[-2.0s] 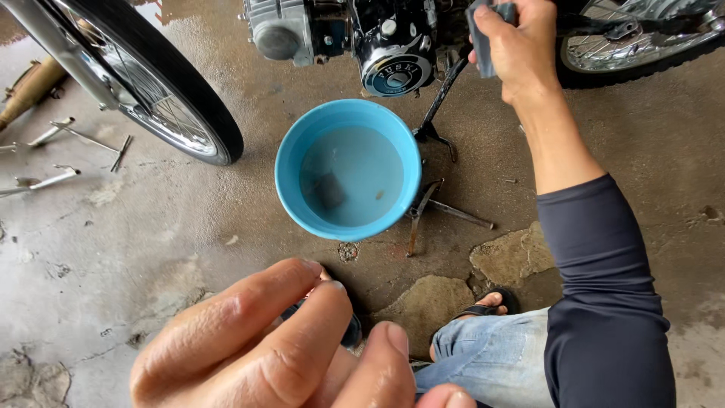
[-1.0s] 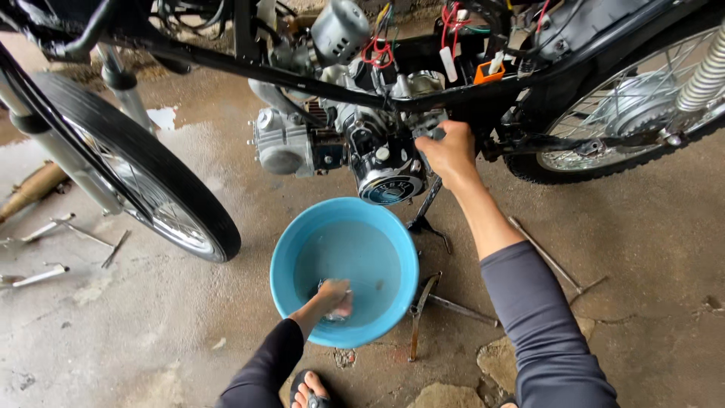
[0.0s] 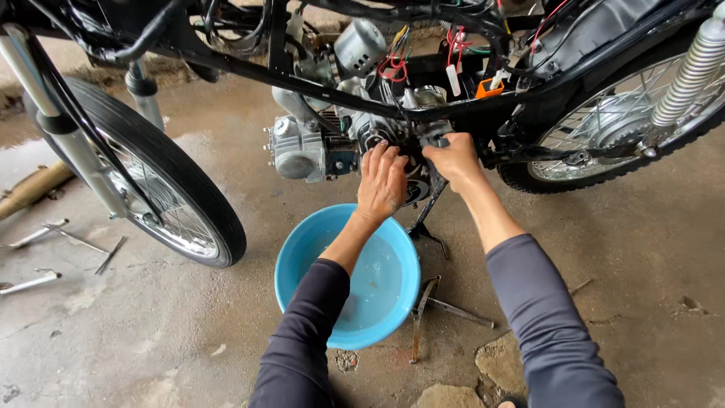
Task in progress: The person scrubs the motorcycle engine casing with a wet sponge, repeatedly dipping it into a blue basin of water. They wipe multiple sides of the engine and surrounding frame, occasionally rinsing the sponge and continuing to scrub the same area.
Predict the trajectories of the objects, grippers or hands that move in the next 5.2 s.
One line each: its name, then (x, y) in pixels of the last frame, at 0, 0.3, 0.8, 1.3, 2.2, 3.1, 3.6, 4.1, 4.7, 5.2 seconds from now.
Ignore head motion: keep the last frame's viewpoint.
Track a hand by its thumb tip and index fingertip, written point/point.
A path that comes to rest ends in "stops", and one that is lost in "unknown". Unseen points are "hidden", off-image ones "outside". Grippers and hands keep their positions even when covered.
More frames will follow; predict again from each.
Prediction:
gray abrasive scrubbing pad: (436, 143) (440, 146) (440, 147) (440, 152) (436, 135) (436, 133) (441, 153) (442, 153) (437, 150) (465, 154)
right hand: (423, 148)/(430, 154) (430, 150)/(435, 155) (427, 143)/(438, 150) (429, 152)/(439, 158) (421, 131)/(427, 138) (422, 131)/(427, 135) (428, 144)/(436, 150) (433, 145)/(442, 155) (426, 149)/(435, 158) (462, 150)/(461, 151)

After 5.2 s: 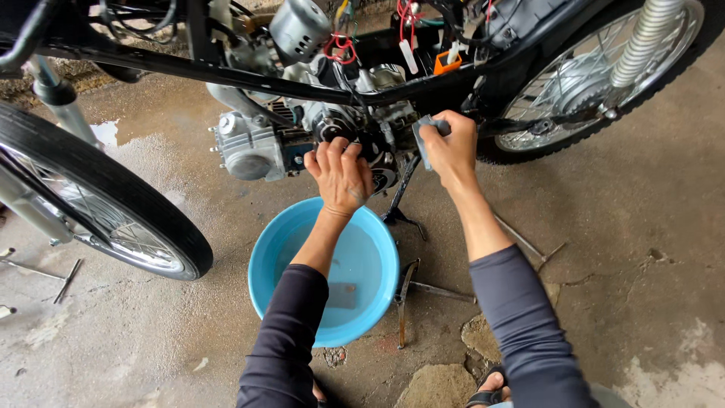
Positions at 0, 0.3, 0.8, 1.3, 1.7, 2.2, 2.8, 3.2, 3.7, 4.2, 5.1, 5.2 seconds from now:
gray abrasive scrubbing pad: (428, 135) (412, 162) (404, 161) (408, 167) (395, 164) (399, 179) (416, 183) (418, 178) (372, 187) (375, 179) (400, 176) (379, 176)
left hand: (362, 160)/(357, 148) (361, 160)/(358, 149) (363, 156)/(361, 147) (364, 157)/(361, 149) (356, 156)/(354, 150) (353, 158)/(351, 152) (343, 153)/(342, 148) (315, 183)/(314, 179) (309, 258)/(306, 257) (318, 271)/(320, 281) (322, 207)/(320, 210) (316, 230)/(316, 229)
right hand: (425, 130)/(424, 132) (407, 159)/(407, 152) (395, 155)/(399, 155) (405, 170)/(407, 170) (382, 158)/(386, 155) (379, 172)/(395, 175) (403, 176)/(417, 181) (418, 176)/(435, 162) (361, 202)/(361, 186) (365, 195)/(359, 181) (389, 216)/(376, 187) (371, 223)/(355, 188)

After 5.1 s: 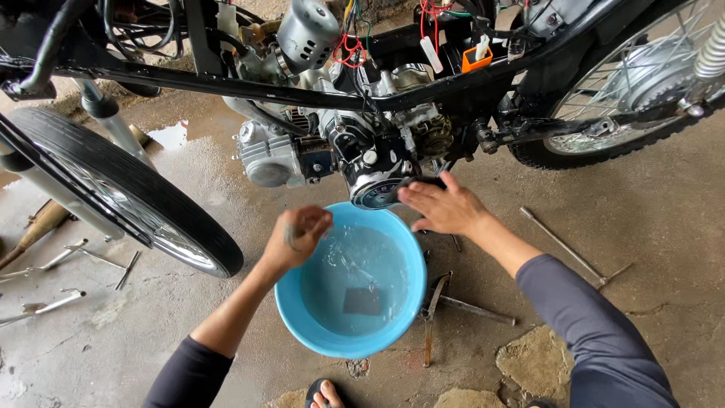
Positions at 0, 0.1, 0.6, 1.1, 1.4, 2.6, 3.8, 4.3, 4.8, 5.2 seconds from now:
gray abrasive scrubbing pad: (421, 185) (398, 185) (417, 188) (388, 173) (407, 181) (413, 201) hidden hidden (375, 202) (378, 181)
left hand: (334, 217)/(334, 219) (334, 237)/(335, 236) (342, 294)/(338, 293) (383, 188)/(375, 222) (364, 166)/(369, 160) (342, 233)/(340, 222) (331, 275)/(328, 272) (344, 269)/(340, 263) (324, 282)/(322, 272) (331, 266)/(330, 255)
right hand: (410, 227)/(395, 197) (389, 234)/(371, 197) (404, 233)/(389, 200) (376, 226)/(366, 186) (392, 229)/(381, 194) (396, 231)/(387, 196) (393, 226)/(398, 194) unknown

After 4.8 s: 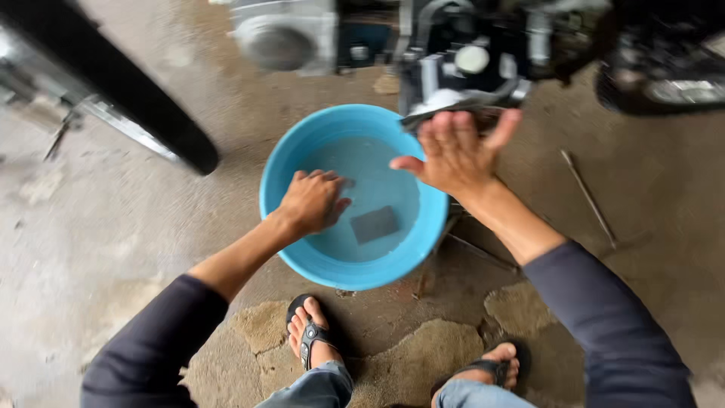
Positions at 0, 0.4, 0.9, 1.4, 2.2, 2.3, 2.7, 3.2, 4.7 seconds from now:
gray abrasive scrubbing pad: (442, 113) (466, 85) (428, 125) (454, 108) (418, 119) (414, 120) (436, 108) (477, 86) (486, 121)
left hand: (344, 202)/(342, 189) (357, 186)/(356, 170) (346, 193)/(344, 192) (473, 96)/(459, 134) (401, 280)/(380, 241) (403, 291)/(378, 246) (397, 290)/(379, 243) (402, 293)/(385, 240) (401, 287)/(398, 234)
right hand: (403, 162)/(418, 127) (400, 141)/(460, 96) (386, 138)/(459, 106) (397, 128)/(472, 106) (381, 118)/(458, 95) (376, 127)/(439, 102) (361, 126)/(427, 105) (377, 122)/(485, 105) (411, 149)/(501, 125)

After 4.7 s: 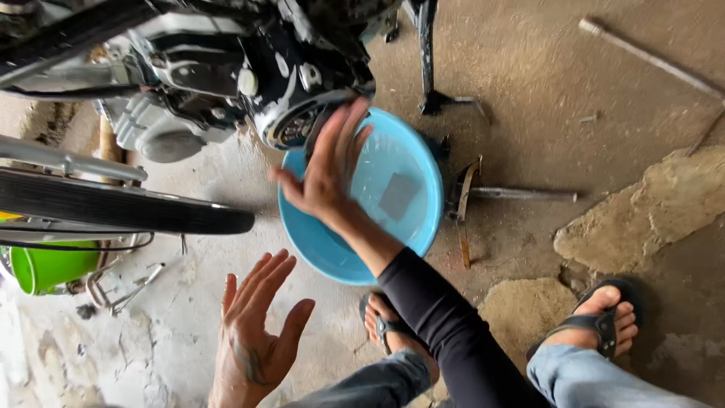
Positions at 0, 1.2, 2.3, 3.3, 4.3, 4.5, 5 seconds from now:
gray abrasive scrubbing pad: (323, 125) (335, 114) (392, 87) (372, 72) (377, 101) (377, 112) (346, 142)
left hand: (306, 299)/(292, 256) (284, 291)/(270, 254) (395, 69)/(358, 11) (371, 67)/(331, 1) (345, 85)/(311, 28) (348, 76)/(312, 26) (346, 76)/(312, 30)
right hand: (268, 184)/(338, 120) (290, 154)/(359, 102) (394, 91)/(382, 89) (374, 95)/(372, 53) (386, 85)/(392, 86) (391, 95)/(387, 92) (345, 142)/(335, 132)

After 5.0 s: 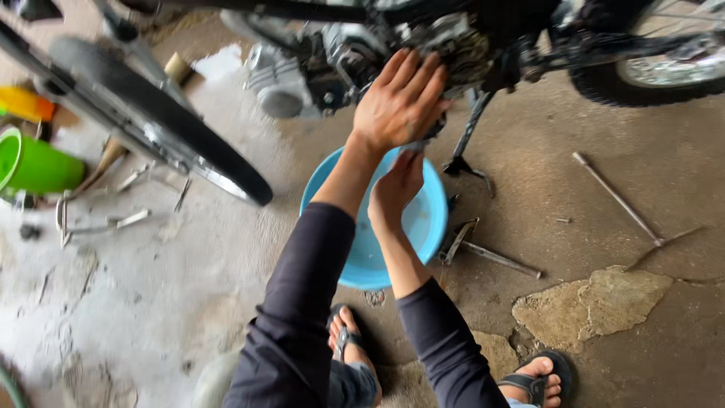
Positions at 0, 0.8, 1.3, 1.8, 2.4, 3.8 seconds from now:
gray abrasive scrubbing pad: (413, 147) (422, 110) (429, 88) (393, 123) (361, 154) (359, 127)
left hand: (452, 99)/(444, 66) (400, 78)/(407, 52) (363, 221)/(361, 229) (366, 83)/(373, 88) (336, 120)/(339, 114) (366, 152)/(350, 127)
right hand: (413, 147)/(410, 138) (426, 128)/(434, 99) (440, 107)/(430, 86) (363, 135)/(359, 123) (384, 160)/(360, 151) (333, 68)/(352, 45)

